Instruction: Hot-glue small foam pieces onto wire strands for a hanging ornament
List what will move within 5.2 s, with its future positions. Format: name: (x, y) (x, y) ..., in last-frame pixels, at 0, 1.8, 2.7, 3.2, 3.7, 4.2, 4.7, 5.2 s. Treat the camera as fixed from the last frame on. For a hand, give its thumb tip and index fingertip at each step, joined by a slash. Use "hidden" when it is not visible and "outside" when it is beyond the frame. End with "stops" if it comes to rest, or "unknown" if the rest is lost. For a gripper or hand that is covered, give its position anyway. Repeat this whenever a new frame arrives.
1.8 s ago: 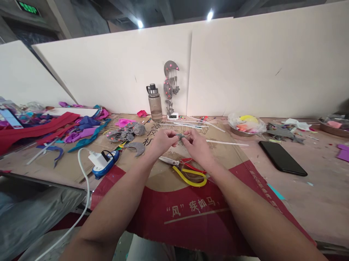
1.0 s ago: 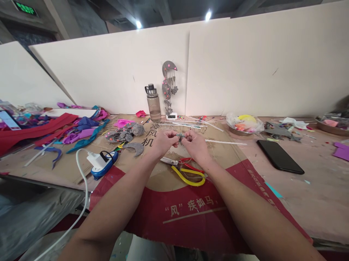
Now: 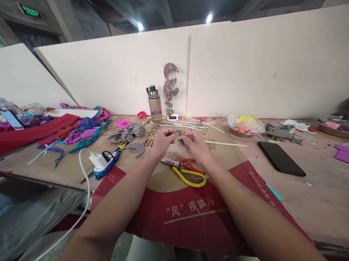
small grey-teal foam piece on a wire strand: (181, 134) (166, 120) stops
blue hot glue gun: hidden (198, 127) (193, 126) (189, 125) (189, 126) (189, 126) (191, 133) (193, 138)
left hand: (181, 134)/(178, 135) (168, 123)/(168, 122) (166, 125)/(166, 122) (166, 126)/(166, 123) (167, 125)/(166, 123) (168, 124)/(166, 123) (167, 123)/(165, 124) (169, 125)/(167, 125)
right hand: (182, 136)/(185, 138) (195, 137)/(198, 137) unknown

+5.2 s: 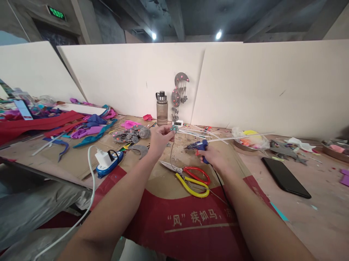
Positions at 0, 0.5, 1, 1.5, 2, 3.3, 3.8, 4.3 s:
small grey-teal foam piece on a wire strand: (174, 128) (184, 137) (187, 139) (188, 140) (187, 140) (186, 144) (186, 142) (188, 141)
left hand: (177, 131)/(175, 131) (181, 140)/(184, 136) (187, 141)/(185, 141) (188, 142)/(185, 145) (186, 143)/(184, 146) (186, 147)/(184, 147) (184, 145)/(183, 145) (190, 145)/(186, 145)
right hand: (195, 149)/(201, 152) (186, 142)/(193, 140) (190, 142)/(191, 144) (192, 142)/(191, 144) (192, 143)/(192, 144) (191, 146)/(190, 142) (190, 146)/(191, 148) (191, 143)/(192, 142)

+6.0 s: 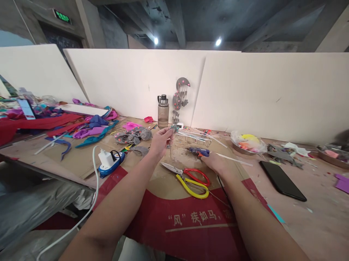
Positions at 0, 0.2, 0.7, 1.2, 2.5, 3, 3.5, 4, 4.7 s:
small grey-teal foam piece on a wire strand: (174, 128) (175, 128) (174, 129) (175, 129) (173, 129) (177, 133) (187, 141) (190, 144) (189, 143)
blue hot glue gun: (200, 152) (203, 140) (199, 135) (197, 137) (198, 137) (197, 152) hidden hidden hidden
left hand: (176, 130)/(173, 133) (175, 130)/(173, 134) (176, 130)/(172, 135) (178, 132)/(174, 135) (177, 131)/(171, 135) (178, 135)/(177, 135) (185, 143)/(184, 143) (193, 146)/(189, 145) (187, 145)/(187, 146)
right hand: (202, 157)/(203, 159) (201, 149)/(201, 149) (195, 145)/(194, 140) (194, 147)/(194, 142) (194, 146)/(194, 142) (200, 154)/(202, 156) (187, 145)/(191, 144) (194, 144)/(194, 148) (190, 146)/(190, 153)

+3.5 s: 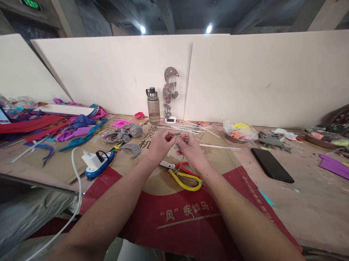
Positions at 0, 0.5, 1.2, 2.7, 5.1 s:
small grey-teal foam piece on a wire strand: (177, 135) (181, 137) (179, 137) (180, 143) (191, 131)
left hand: (175, 137)/(175, 137) (183, 139)/(180, 138) (178, 138)/(178, 140) (179, 144)/(178, 145) (165, 138)/(169, 137)
right hand: (177, 139)/(181, 138) (185, 138)/(184, 141) (181, 140)/(181, 146) (182, 142)/(182, 144) (193, 131)/(195, 137)

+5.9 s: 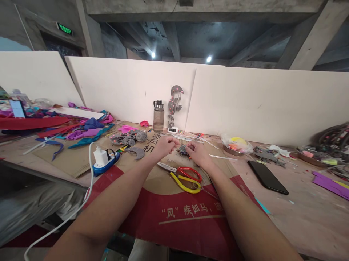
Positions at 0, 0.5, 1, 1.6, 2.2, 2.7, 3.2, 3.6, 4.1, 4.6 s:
small grey-teal foam piece on a wire strand: (183, 149) (184, 149) (182, 152) (182, 152) (172, 136) (167, 129) (168, 131) stops
blue hot glue gun: (185, 154) hidden hidden hidden hidden (189, 154) (187, 146) (185, 137) stops
left hand: (174, 145)/(178, 145) (182, 151)/(183, 151) (173, 146)/(175, 149) (181, 155)/(181, 156) (175, 137)/(171, 139) (168, 130)/(165, 133) (169, 131)/(167, 135) (169, 131)/(167, 136) stops
right hand: (186, 148)/(187, 151) (185, 151)/(184, 153) (186, 151)/(184, 152) (185, 151)/(183, 152) (180, 148)/(179, 155) (193, 160)/(194, 160) unknown

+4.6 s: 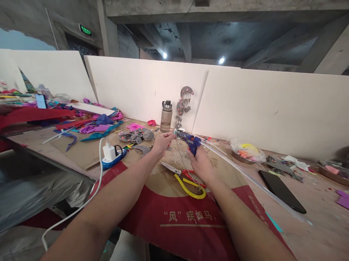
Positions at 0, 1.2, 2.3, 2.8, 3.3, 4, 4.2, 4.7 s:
small grey-teal foam piece on a wire strand: (176, 133) (186, 140) (191, 142) (189, 143) (190, 144) (190, 147) (190, 148) (187, 147)
left hand: (178, 133)/(175, 138) (183, 143)/(183, 141) (192, 144)/(188, 145) (189, 145)/(187, 147) (190, 145)/(189, 148) (190, 148)/(188, 150) (189, 149)/(187, 151) (186, 148)/(185, 150)

